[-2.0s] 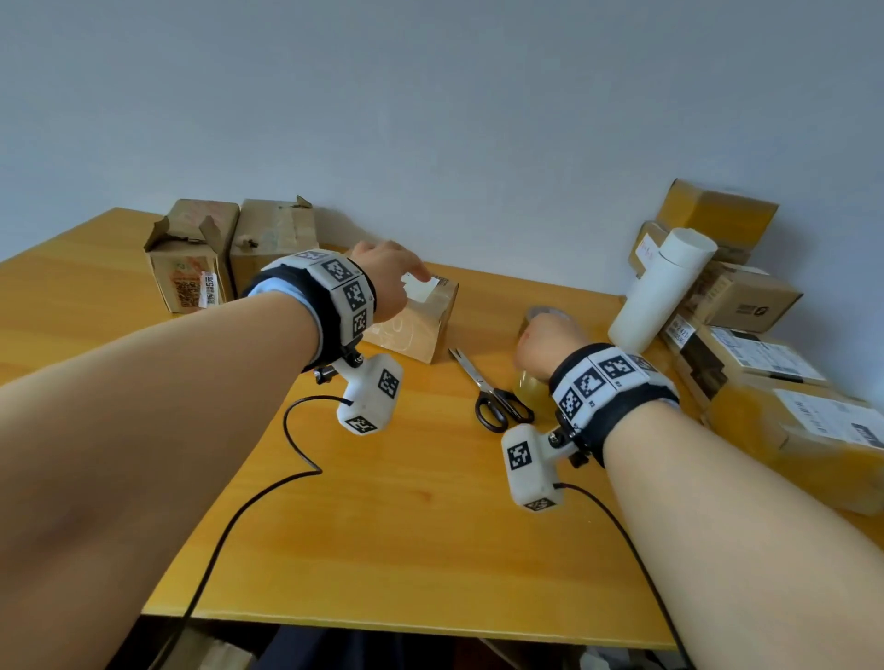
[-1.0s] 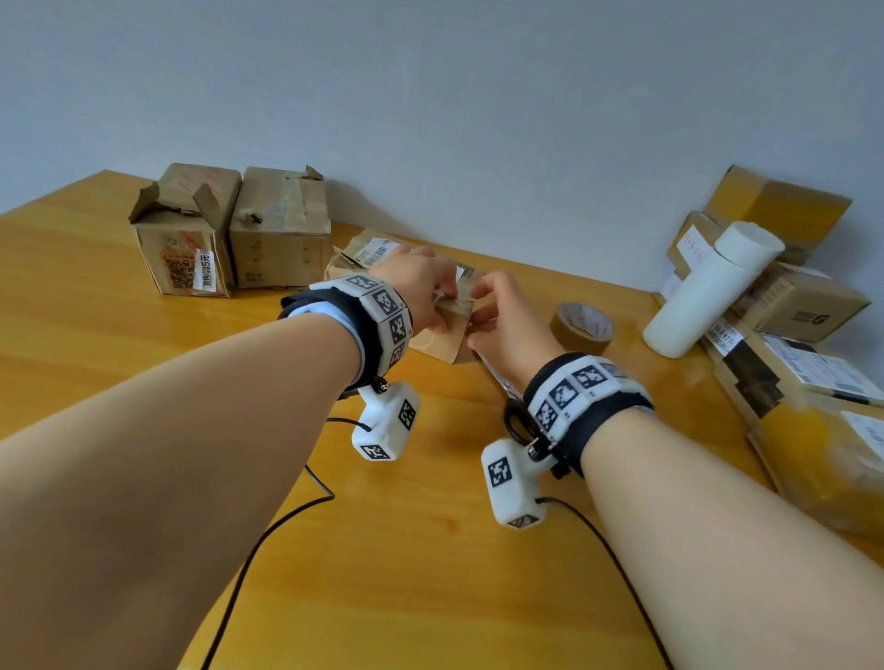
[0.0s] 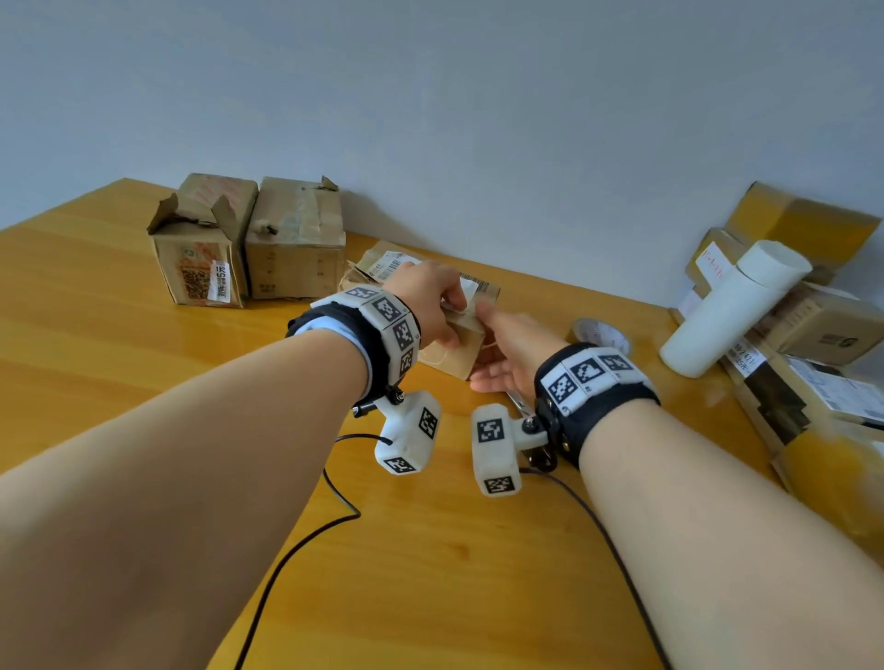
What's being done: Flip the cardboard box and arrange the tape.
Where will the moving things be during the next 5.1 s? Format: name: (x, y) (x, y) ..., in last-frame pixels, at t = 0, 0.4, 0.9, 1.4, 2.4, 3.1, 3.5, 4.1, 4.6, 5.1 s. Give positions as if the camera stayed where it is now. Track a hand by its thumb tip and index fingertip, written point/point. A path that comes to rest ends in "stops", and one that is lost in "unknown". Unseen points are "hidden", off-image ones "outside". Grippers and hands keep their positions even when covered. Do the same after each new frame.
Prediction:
small cardboard box with white label: (425, 309) (439, 321) (430, 320) (450, 312) (444, 316) (448, 315) stops
left hand: (458, 344)/(460, 308) (446, 305)/(465, 275) (363, 288)/(381, 272) (394, 238)/(426, 269) (432, 307)/(430, 282) (421, 304)/(425, 299) (414, 317)/(418, 310) (414, 319)/(412, 314) (407, 300)/(413, 293) (426, 295)/(415, 295)
right hand: (479, 304)/(468, 340) (485, 309)/(491, 320) (502, 307)/(489, 303) (498, 297)/(475, 287) (452, 305)/(442, 293) (450, 308)/(431, 292) (454, 307)/(426, 297) (446, 315)/(418, 297) (453, 311)/(429, 279) (451, 316)/(418, 302)

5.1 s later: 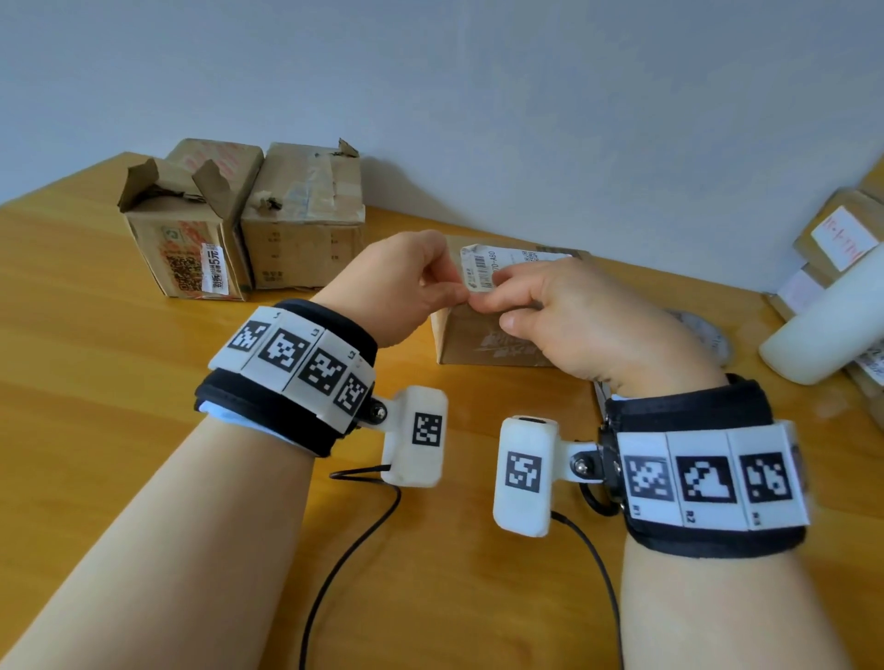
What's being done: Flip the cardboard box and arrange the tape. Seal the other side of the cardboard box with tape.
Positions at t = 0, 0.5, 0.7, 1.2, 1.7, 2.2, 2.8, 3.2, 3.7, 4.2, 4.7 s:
small cardboard box with white label: (503, 307) (517, 308) (526, 309) (537, 309) (518, 303) (522, 288) (531, 304) stops
yellowish clear tape roll: hidden hidden (685, 420) (721, 451) (628, 319) (558, 333) (547, 331) (575, 329) (571, 316) (621, 361) (597, 369)
left hand: (467, 283)/(453, 284) (468, 288)/(461, 286) (473, 304)/(468, 291) (450, 323)/(479, 296) (464, 304)/(491, 293) (458, 292)/(495, 252) (554, 289)/(551, 274) (549, 273)/(551, 260) (527, 251)/(536, 258) (496, 215)/(517, 221) (476, 309)/(484, 297)
right hand: (501, 312)/(457, 293) (537, 277)/(505, 268) (599, 283)/(571, 276) (647, 449)/(689, 448) (626, 282)/(623, 294) (559, 328)/(551, 290) (536, 340)/(554, 281) (535, 334)/(564, 272) (529, 318)/(550, 255) (535, 262)/(545, 278) (556, 278)/(558, 305)

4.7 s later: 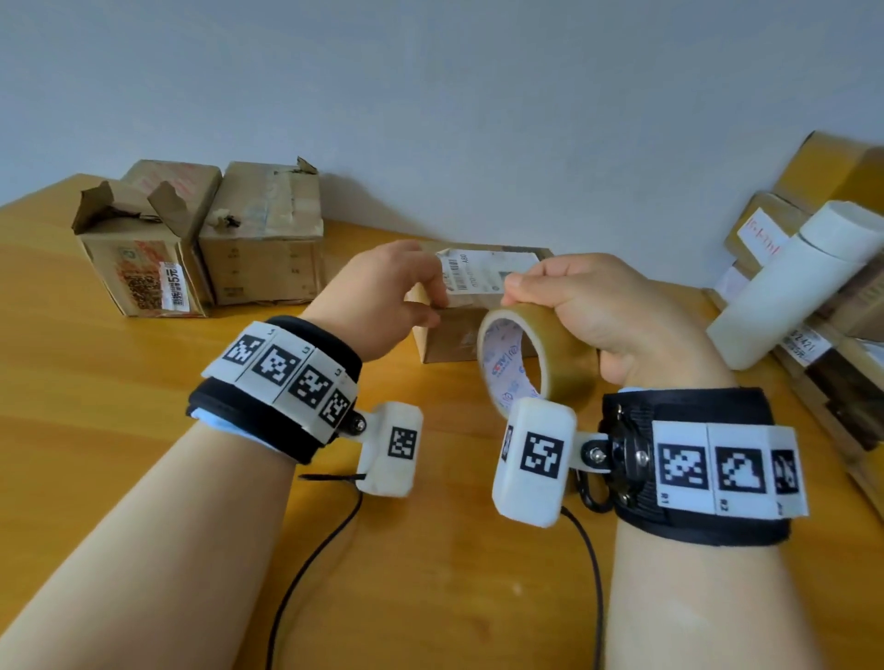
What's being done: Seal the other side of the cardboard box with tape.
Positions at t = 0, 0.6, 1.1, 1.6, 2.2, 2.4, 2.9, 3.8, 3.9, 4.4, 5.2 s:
small cardboard box with white label: (481, 304) (481, 303) (485, 307) (485, 306) (485, 305) (486, 305) (486, 305) (488, 305) (487, 305) (496, 305) (499, 303)
yellowish clear tape roll: (536, 362) (495, 370) (499, 358) (490, 370) (491, 371) (491, 371) (491, 373) (493, 378) (493, 379) (491, 381) (485, 381)
left hand: (431, 315)/(438, 302) (422, 307)/(438, 309) (443, 300)/(447, 252) (437, 306)/(444, 258) (434, 311)/(446, 271) (432, 311)/(447, 280) (432, 308)/(453, 297) (454, 296)/(447, 301) (454, 304)/(446, 301) (457, 310)/(481, 298) (454, 305)/(488, 301)
right hand: (500, 282)/(502, 306) (469, 303)/(468, 304) (477, 287)/(476, 296) (467, 301)/(469, 288) (467, 301)/(477, 284) (470, 301)/(478, 285) (471, 301)/(478, 285) (468, 309)/(480, 284) (464, 311)/(478, 284) (460, 314)/(478, 297) (467, 318)/(476, 307)

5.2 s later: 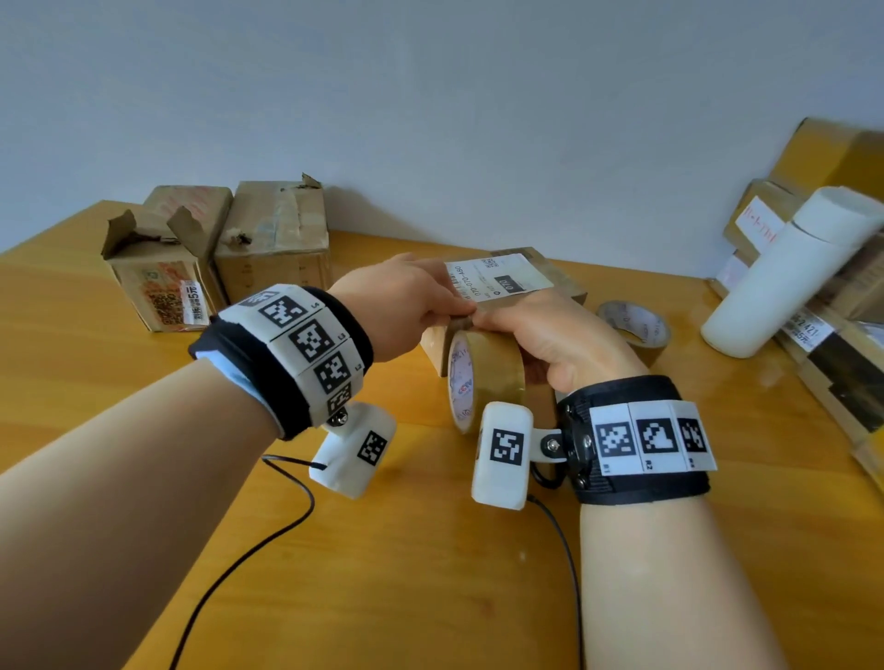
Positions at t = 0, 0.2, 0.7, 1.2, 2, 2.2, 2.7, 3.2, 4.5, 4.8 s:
small cardboard box with white label: (497, 304) (496, 303) (500, 304) (506, 304) (491, 308) (494, 308) (496, 306) (515, 304) (515, 313) (515, 313)
yellowish clear tape roll: (485, 378) (483, 377) (489, 374) (491, 378) (485, 379) (488, 378) (488, 370) (467, 372) (479, 384) (473, 382)
left hand: (453, 308)/(486, 303) (435, 304)/(474, 298) (480, 307)/(467, 308) (470, 317)/(467, 306) (460, 322)/(453, 310) (459, 322)/(454, 308) (463, 316)/(453, 302) (476, 308)/(457, 299) (502, 322)/(457, 364) (500, 339)/(473, 355)
right hand: (467, 319)/(475, 308) (460, 318)/(464, 317) (461, 318)/(480, 303) (489, 302)/(494, 324) (491, 321)/(491, 315) (485, 320)/(486, 306) (459, 307)/(484, 302) (465, 312)/(458, 327) (539, 439)/(580, 434) (542, 458)/(579, 443)

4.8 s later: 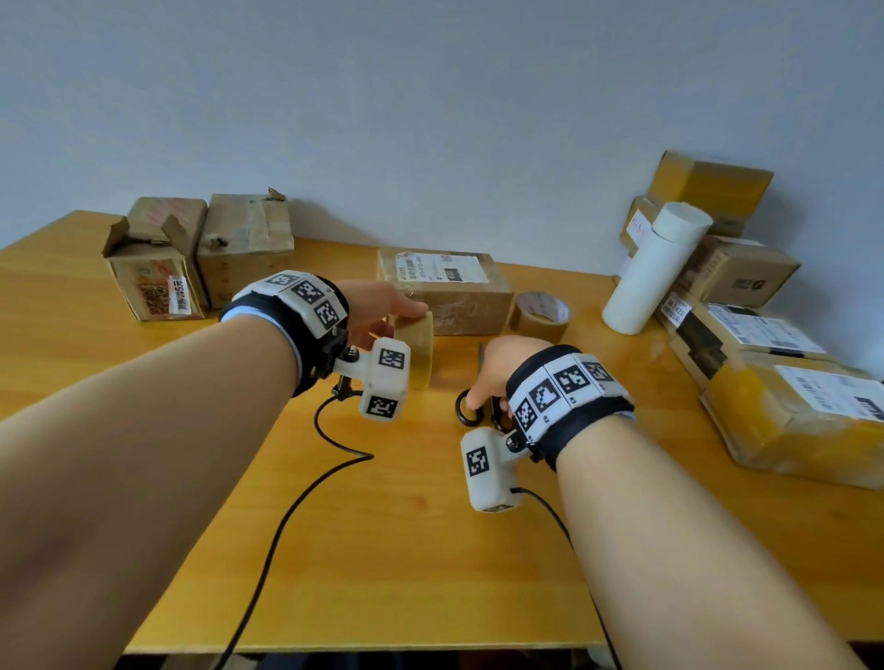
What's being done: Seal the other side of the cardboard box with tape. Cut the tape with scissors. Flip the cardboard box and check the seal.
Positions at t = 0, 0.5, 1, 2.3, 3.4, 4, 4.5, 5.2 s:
small cardboard box with white label: (443, 292) (443, 292) (443, 292) (443, 292) (443, 292) (426, 301) stops
yellowish clear tape roll: (412, 348) (400, 345) (389, 350) (385, 364) (359, 372) (336, 332) (327, 234) (345, 268)
black-handled scissors: (482, 392) (492, 324) (470, 323) (459, 339) (457, 380) stops
left hand: (430, 313)/(412, 328) (405, 314)/(400, 323) (404, 322)/(400, 331) (399, 332)/(400, 343) (374, 347)/(375, 348) (347, 313)/(349, 302) (348, 255)/(343, 216) (398, 301)/(373, 254)
right hand: (466, 405)/(496, 395) (511, 352)/(496, 335) (467, 340)/(470, 341) (472, 358)/(461, 342) (476, 376)/(476, 361) (382, 303)/(409, 295) (403, 305)/(411, 293) (414, 310)/(411, 296)

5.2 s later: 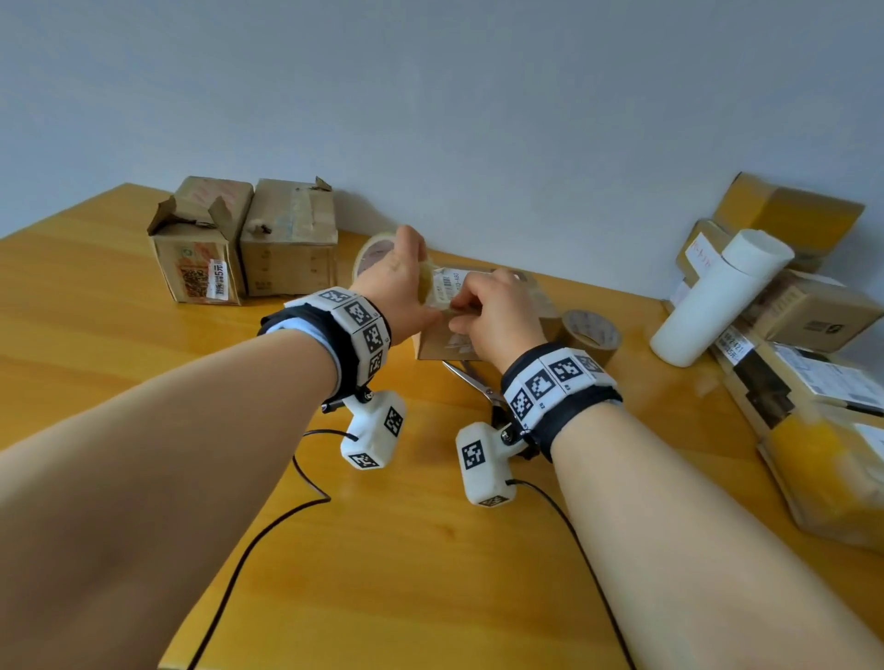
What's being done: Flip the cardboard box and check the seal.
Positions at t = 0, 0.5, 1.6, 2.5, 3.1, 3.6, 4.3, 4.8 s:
small cardboard box with white label: (479, 315) (480, 317) (482, 325) (482, 325) (482, 325) (485, 315) (466, 315) (445, 277)
yellowish clear tape roll: (391, 269) (408, 274) (426, 277) (460, 244) (600, 303) hidden hidden hidden
left hand: (442, 309)/(421, 257) (445, 308)/(424, 256) (436, 280)/(443, 239) (463, 260)/(473, 181) (460, 285)/(441, 225) (441, 330)/(396, 236) (439, 297)/(386, 244) (433, 263)/(357, 230)
right hand: (457, 319)/(455, 304) (449, 295)/(458, 292) (433, 247)/(439, 233) (483, 212)/(515, 227) (581, 299)/(594, 302) (554, 375)/(591, 372) (505, 311)/(531, 287) (476, 404)/(508, 391)

